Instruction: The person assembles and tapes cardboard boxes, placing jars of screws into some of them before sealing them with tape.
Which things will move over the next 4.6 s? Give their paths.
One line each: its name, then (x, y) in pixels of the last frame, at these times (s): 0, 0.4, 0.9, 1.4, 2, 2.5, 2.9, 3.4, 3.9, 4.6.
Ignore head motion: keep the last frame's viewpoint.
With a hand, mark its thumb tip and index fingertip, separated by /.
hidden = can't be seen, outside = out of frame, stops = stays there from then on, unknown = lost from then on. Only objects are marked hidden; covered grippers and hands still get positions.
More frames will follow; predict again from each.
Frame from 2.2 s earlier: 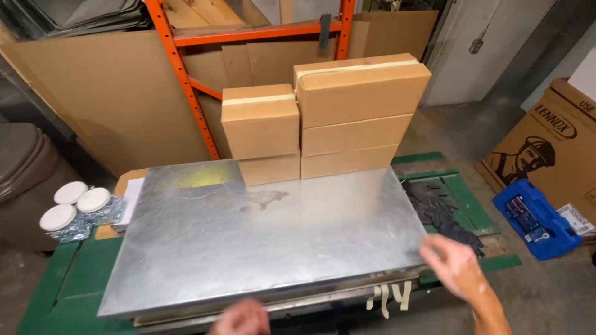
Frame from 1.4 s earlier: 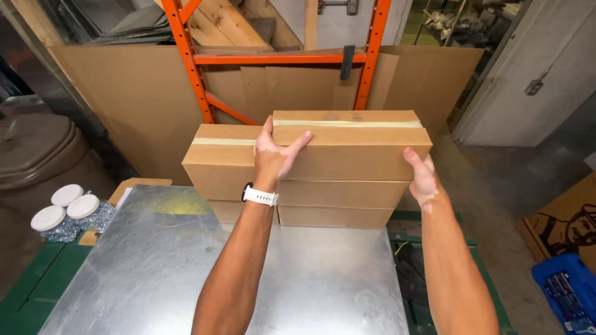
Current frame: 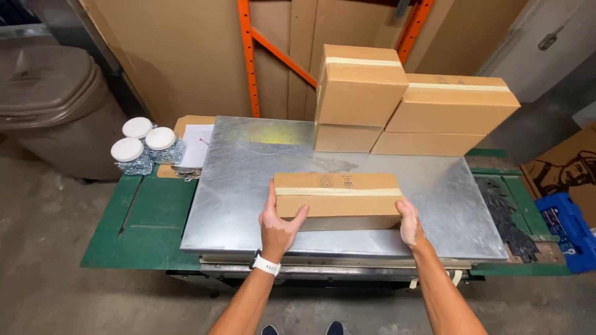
long cardboard box: (337, 200) (339, 196) (339, 197) (344, 197) (327, 196) (316, 194) (303, 191) (285, 156) stops
long strip of masking tape: (337, 192) (340, 188) (344, 187) (340, 190) (327, 186) (313, 180) (298, 175) (290, 160) (319, 231) (286, 246)
left hand: (308, 210)/(272, 181) (252, 191)/(256, 189) (275, 197)/(276, 187) (271, 189)/(274, 190) (262, 163)/(260, 163) (252, 149)/(251, 146) (236, 134)/(239, 140) (290, 202)/(290, 198) (317, 290)/(318, 285) (198, 283)/(196, 271)
right hand: (393, 199)/(386, 189) (401, 195)/(391, 186) (408, 194)/(398, 186) (407, 197)/(397, 187) (358, 238)/(385, 192) (342, 246)/(375, 199) (324, 254)/(357, 205) (294, 220)/(330, 185) (293, 218)/(327, 182) (289, 218)/(325, 181)

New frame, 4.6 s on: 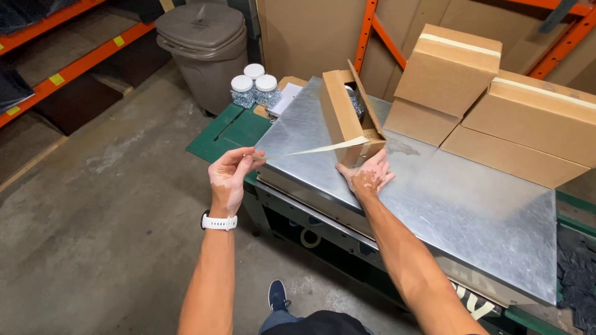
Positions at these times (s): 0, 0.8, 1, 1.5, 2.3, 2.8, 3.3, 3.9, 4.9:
long cardboard box: (351, 116) (351, 114) (354, 115) (365, 120) (375, 131) (367, 120) (374, 149) (356, 147) (351, 148)
white-lidded jar of screws: (354, 100) hidden hidden hidden hidden hidden hidden (342, 145) (342, 145)
long strip of masking tape: (317, 150) (225, 194) (208, 191) (193, 171) (192, 170) (196, 167) (200, 165) stops
left hand: (249, 154)/(252, 146) (196, 152)/(196, 140) (183, 154)/(180, 147) (196, 152)/(196, 149) (195, 151)/(190, 146) (200, 143)/(194, 140) (292, 92)/(297, 90) (333, 110)/(323, 115) (322, 121)/(324, 101)
right hand: (336, 168)/(380, 150) (341, 169)/(387, 151) (343, 170)/(390, 153) (359, 174)/(395, 170) (374, 179)/(399, 180) (361, 173)/(389, 169) (395, 196)/(433, 183) (368, 167)/(373, 171) (363, 182)/(390, 131)

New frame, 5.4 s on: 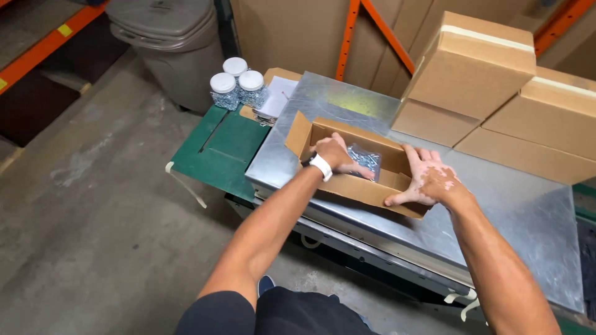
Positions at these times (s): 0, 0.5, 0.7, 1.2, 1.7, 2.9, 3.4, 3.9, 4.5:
long cardboard box: (363, 169) (364, 169) (344, 164) (327, 152) (324, 147) (320, 142) (322, 151) stops
white-lidded jar of screws: (359, 162) (292, 103) (210, 77) (220, 114) (214, 110) stops
left hand: (374, 182)/(338, 152) (304, 103)/(277, 71) (229, 85)/(203, 52) (233, 119)/(218, 99) (237, 117)/(212, 96) (269, 142)/(258, 137) (255, 127)/(264, 137) (256, 132)/(259, 135) (261, 118)/(262, 118)
right hand: (381, 206)/(403, 145) (385, 204)/(402, 144) (365, 201)/(385, 139) (341, 187)/(364, 127) (337, 186)/(363, 126) (372, 157)/(389, 142) (370, 151)/(385, 144) (349, 182)/(379, 143) (340, 200)/(382, 154)

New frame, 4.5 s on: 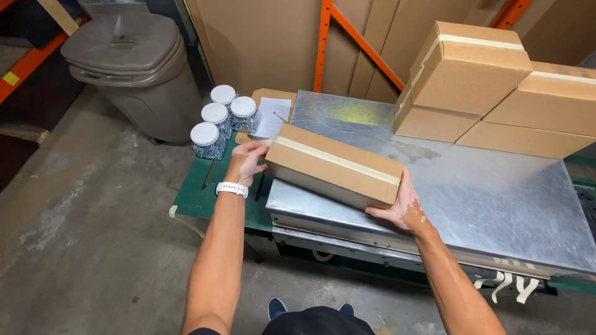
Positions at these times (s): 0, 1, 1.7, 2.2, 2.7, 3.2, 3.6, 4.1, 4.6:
long cardboard box: (333, 168) (333, 115) (338, 111) (339, 111) (344, 106) (355, 115) (354, 114) (357, 116) (341, 144)
long strip of masking tape: (335, 160) (327, 150) (256, 192) (195, 268) (197, 248) (206, 223) (200, 232) (204, 226) (204, 226)
left hand: (264, 144)/(264, 143) (278, 187)/(282, 189) (170, 198)/(174, 191) (163, 241)/(162, 241) (198, 230)/(198, 231) (201, 214)/(198, 217) (202, 211)/(201, 214) (206, 209)/(191, 186) (251, 155)/(239, 155)
right hand: (365, 213)/(396, 161) (329, 176)/(375, 145) (333, 170)/(382, 143) (338, 172)/(385, 143) (342, 165)/(391, 144) (346, 166)/(395, 148) (346, 165)/(394, 146) (347, 164)/(397, 148) (362, 208)/(397, 169)

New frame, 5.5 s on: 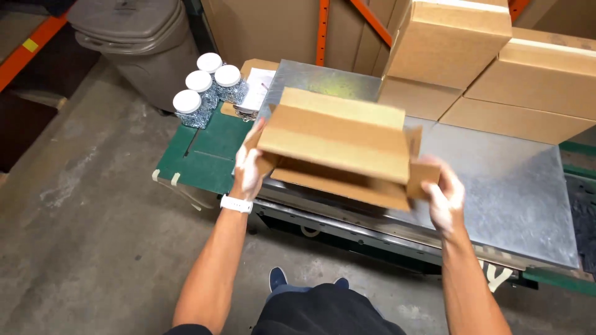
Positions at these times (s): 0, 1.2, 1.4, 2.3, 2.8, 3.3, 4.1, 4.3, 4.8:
long cardboard box: (340, 149) (362, 174) (513, 155) (579, 220) outside stops
small cardboard box: (447, 42) (447, 42) (447, 42) (447, 42) (447, 42) (447, 42) (439, 72) (415, 133) (390, 169)
short strip of masking tape: (448, 9) (448, 9) (448, 9) (448, 9) (448, 9) (448, 9) (445, 57) (418, 121) (392, 158)
left hand: (264, 151)/(267, 120) (234, 151)/(255, 153) (252, 147)/(266, 151) (359, 174)/(365, 183) (376, 170)/(383, 179) (374, 87)/(362, 81) (413, 26)/(404, 20) (391, 112)/(387, 92) (330, 179)/(337, 169)
right hand: (418, 187)/(430, 155) (416, 217)/(422, 207) (531, 256)/(546, 241) (562, 264)/(558, 268) (590, 276)/(581, 298) (571, 146)/(571, 147) (475, 96)/(499, 72) (451, 145)/(470, 119) (439, 165)/(435, 143)

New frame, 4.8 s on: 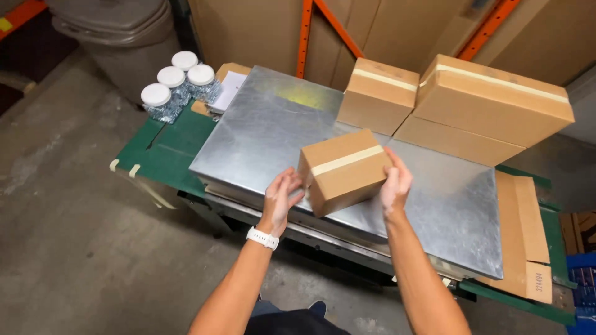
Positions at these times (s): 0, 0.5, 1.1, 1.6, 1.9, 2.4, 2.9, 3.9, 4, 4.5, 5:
small cardboard box: (345, 171) (350, 169) (347, 166) (332, 171) (333, 171) (327, 163) (314, 141) (307, 122) (305, 124) (306, 125) (310, 123)
short strip of masking tape: (346, 160) (352, 162) (340, 158) (337, 159) (339, 161) (323, 147) (309, 122) (328, 199) (325, 228) (268, 209) (176, 209)
left hand: (283, 173)/(294, 166) (312, 181)/(315, 192) (290, 174)/(295, 176) (275, 142)/(272, 145) (287, 138)/(297, 159) (279, 115)/(280, 119) (268, 85)/(266, 83) (302, 154)/(311, 158) (298, 154)/(308, 157) (248, 174)/(242, 166) (154, 196)/(156, 198)
right hand: (385, 168)/(384, 148) (392, 165)/(390, 145) (387, 170)/(386, 152) (336, 215)/(388, 158) (335, 215)/(379, 159) (319, 210)/(377, 163) (295, 185)/(362, 150) (284, 175)/(346, 143) (284, 176)/(345, 143) (288, 178)/(345, 144) (306, 140)/(351, 122)

